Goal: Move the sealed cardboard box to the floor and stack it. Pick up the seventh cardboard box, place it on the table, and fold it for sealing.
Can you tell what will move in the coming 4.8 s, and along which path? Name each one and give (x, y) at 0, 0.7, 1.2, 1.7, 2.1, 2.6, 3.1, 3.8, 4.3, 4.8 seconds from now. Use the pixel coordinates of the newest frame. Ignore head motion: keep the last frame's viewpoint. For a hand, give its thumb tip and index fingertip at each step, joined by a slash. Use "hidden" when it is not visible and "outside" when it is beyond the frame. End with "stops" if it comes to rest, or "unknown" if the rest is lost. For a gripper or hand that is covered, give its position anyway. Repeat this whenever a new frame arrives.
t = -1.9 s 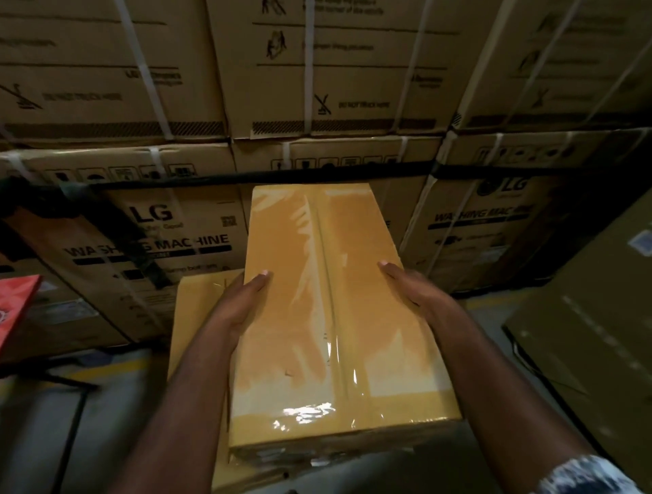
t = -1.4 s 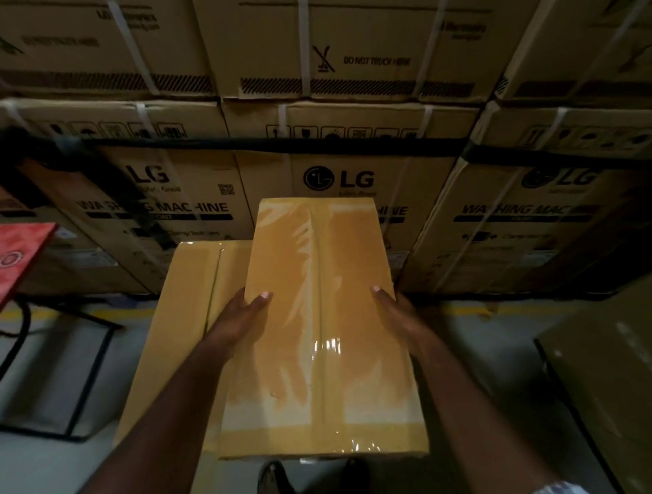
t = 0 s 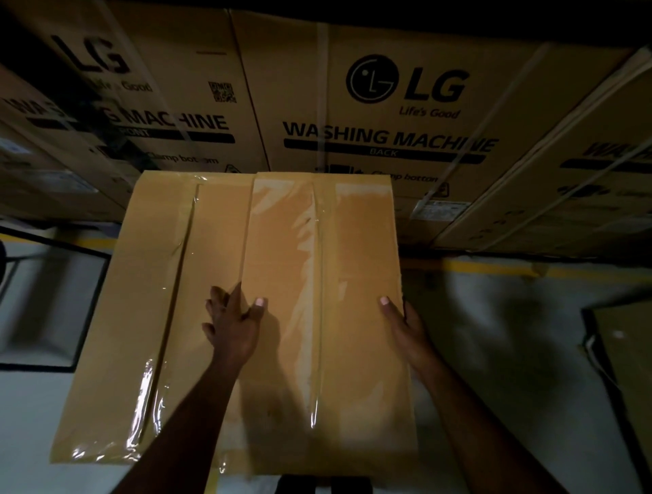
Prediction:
tape-sealed brown cardboard box: (321, 311) (322, 313) (311, 314) (318, 314) (317, 317) (319, 326) (319, 326) (319, 326) hidden hidden
left hand: (259, 300)/(235, 285) (260, 301)/(235, 286) (249, 304)/(228, 294) (256, 306)/(232, 290) (263, 327)/(238, 293) (245, 378)/(225, 330) outside outside outside outside
right hand: (382, 298)/(382, 292) (379, 303)/(384, 293) (365, 302)/(374, 294) (375, 300)/(379, 301) (340, 322)/(375, 290) (279, 384)/(310, 336) outside/(227, 483) outside outside outside

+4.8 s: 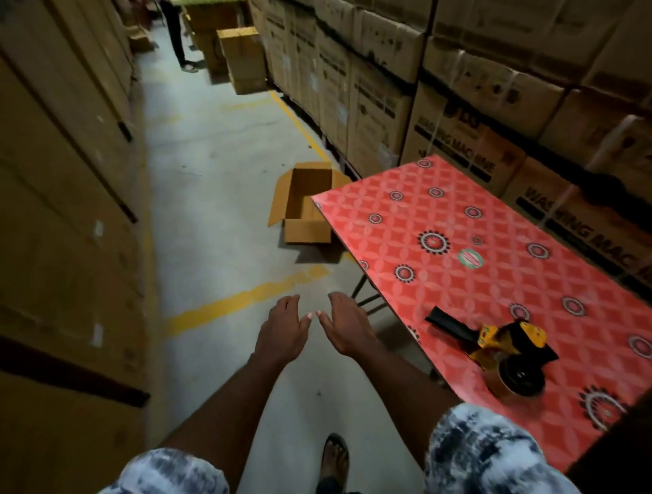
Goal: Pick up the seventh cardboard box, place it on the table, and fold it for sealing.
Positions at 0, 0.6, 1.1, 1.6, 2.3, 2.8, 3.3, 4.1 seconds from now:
brown boAt cardboard box with flaps: (307, 204) (307, 204) (307, 204) (307, 204) (307, 204) (309, 203) (310, 203) (305, 156)
left hand: (309, 312)/(296, 295) (275, 225)/(266, 218) (268, 176)/(263, 176) (279, 157)/(273, 159) (287, 186)/(282, 187) (289, 205)/(284, 205) (289, 201)/(290, 200) (277, 142)/(277, 145)
right hand: (320, 311)/(331, 298) (285, 224)/(296, 214) (273, 172)/(283, 168) (294, 148)/(300, 147) (318, 183)/(325, 183) (325, 205)/(336, 204) (329, 206)/(334, 207) (330, 152)/(333, 153)

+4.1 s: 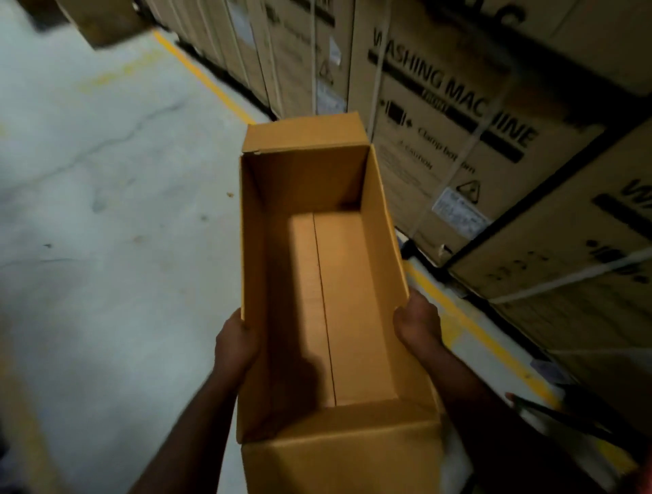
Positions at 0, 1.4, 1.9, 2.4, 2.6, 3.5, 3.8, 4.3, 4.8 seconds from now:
brown boAt cardboard box with flaps: (324, 295) outside outside outside outside outside outside outside outside
left hand: (258, 328)/(257, 318) outside outside outside outside unknown
right hand: (402, 308)/(401, 296) outside unknown

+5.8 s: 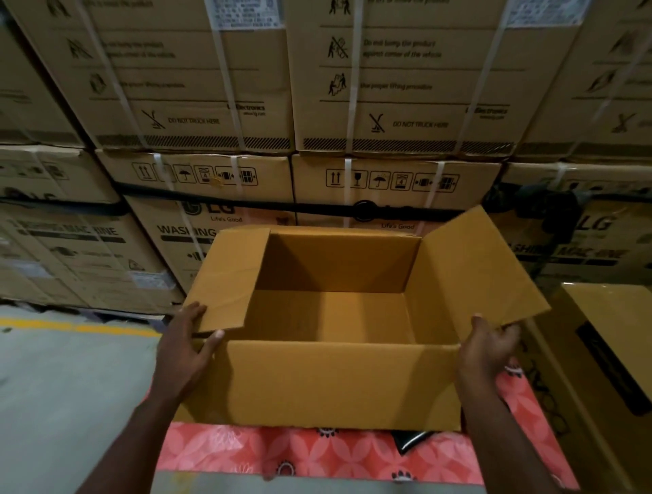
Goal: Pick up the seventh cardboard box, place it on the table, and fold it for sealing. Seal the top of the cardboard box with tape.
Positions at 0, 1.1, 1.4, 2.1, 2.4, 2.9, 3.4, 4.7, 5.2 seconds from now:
brown boAt cardboard box with flaps: (326, 316) (319, 317) (318, 315) (316, 310) (317, 315) (317, 318) (323, 318) (317, 299) (323, 301)
yellow and black tape dispenser: (418, 440) (418, 440) (418, 440) (418, 440) (418, 440) (418, 440) (418, 440) (418, 440) (480, 398)
left hand: (220, 332)/(204, 310) (224, 289)/(212, 268) (238, 255)/(226, 234) (213, 216)/(225, 226) (225, 253)/(223, 228) (187, 318)/(182, 314) (119, 330)/(137, 332) (293, 313)/(283, 288) (310, 314)/(298, 295)
right hand: (473, 317)/(499, 310) (409, 258)/(424, 254) (407, 222)/(413, 233) (427, 223)/(420, 231) (417, 249)/(423, 247) (438, 312)/(433, 327) (487, 341)/(470, 359) (444, 414)/(444, 434) (423, 397)/(418, 402)

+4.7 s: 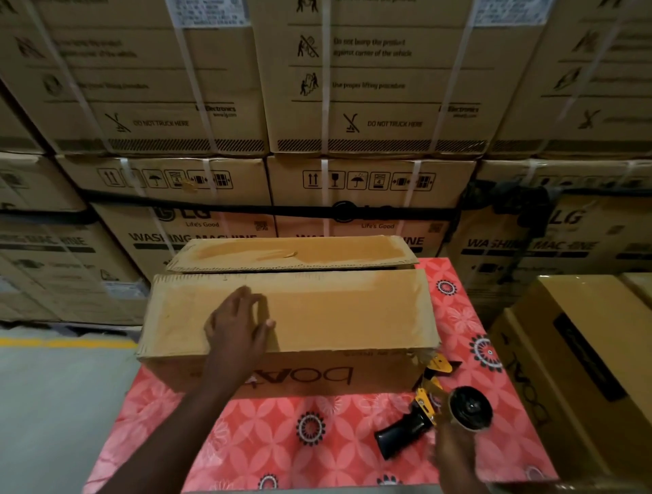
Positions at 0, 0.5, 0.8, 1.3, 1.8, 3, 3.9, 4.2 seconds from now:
yellow and black tape dispenser: (440, 402) (454, 400) (388, 342) (264, 235) (170, 244) (168, 257) (179, 259) (243, 260)
left hand: (268, 321)/(258, 296) (286, 322)/(274, 303) unknown
right hand: (427, 414)/(428, 435) (405, 399)/(401, 404) unknown

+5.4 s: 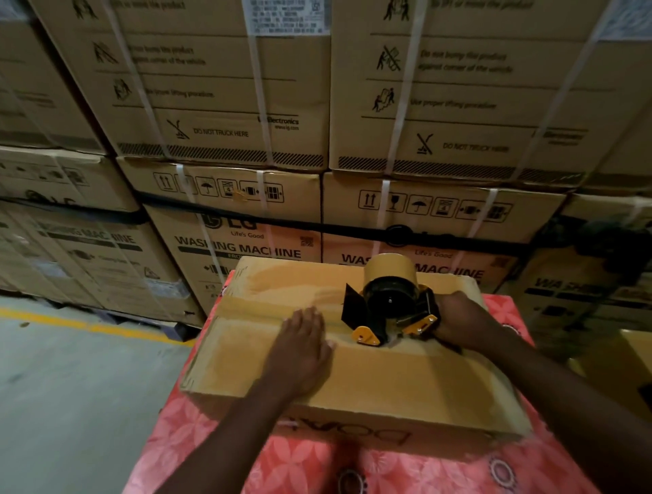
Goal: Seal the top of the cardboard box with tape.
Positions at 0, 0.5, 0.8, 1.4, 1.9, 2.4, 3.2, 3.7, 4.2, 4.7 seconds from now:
yellow and black tape dispenser: (390, 305) (434, 311) (500, 319) (507, 323) (550, 323) (560, 326) (510, 398) (542, 423) stops
left hand: (332, 339)/(317, 307) (363, 351)/(351, 317) (395, 353)/(368, 318) (503, 380)/(457, 338) (516, 379)/(459, 328) (527, 379)/(477, 328) (523, 373)/(478, 327) (513, 377)/(501, 340) (370, 350)/(347, 311) (247, 319)/(230, 305)
right hand: (418, 324)/(429, 322) (459, 329)/(473, 323) (521, 340)/(533, 338) (520, 346)/(519, 337) (572, 345)/(584, 350) (587, 348)/(602, 350) (549, 405)/(530, 423) (509, 342)/(501, 328) (367, 351)/(381, 316) (287, 336)/(317, 303)

